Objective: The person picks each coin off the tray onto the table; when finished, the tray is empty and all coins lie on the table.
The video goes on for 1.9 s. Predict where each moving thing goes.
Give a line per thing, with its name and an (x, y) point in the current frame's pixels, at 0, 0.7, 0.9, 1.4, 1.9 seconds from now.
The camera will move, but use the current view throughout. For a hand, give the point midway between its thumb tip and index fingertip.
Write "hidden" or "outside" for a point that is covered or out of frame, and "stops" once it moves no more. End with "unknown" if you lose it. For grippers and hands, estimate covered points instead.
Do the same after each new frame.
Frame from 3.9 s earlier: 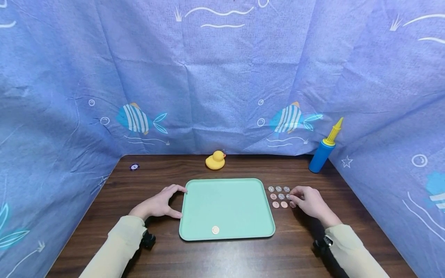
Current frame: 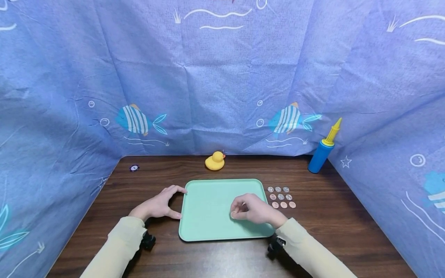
copper-colored coin: (233, 214) (265, 207) (272, 208) (279, 212) (277, 213)
right hand: (232, 217) (264, 210) (271, 211) (278, 214) (277, 215)

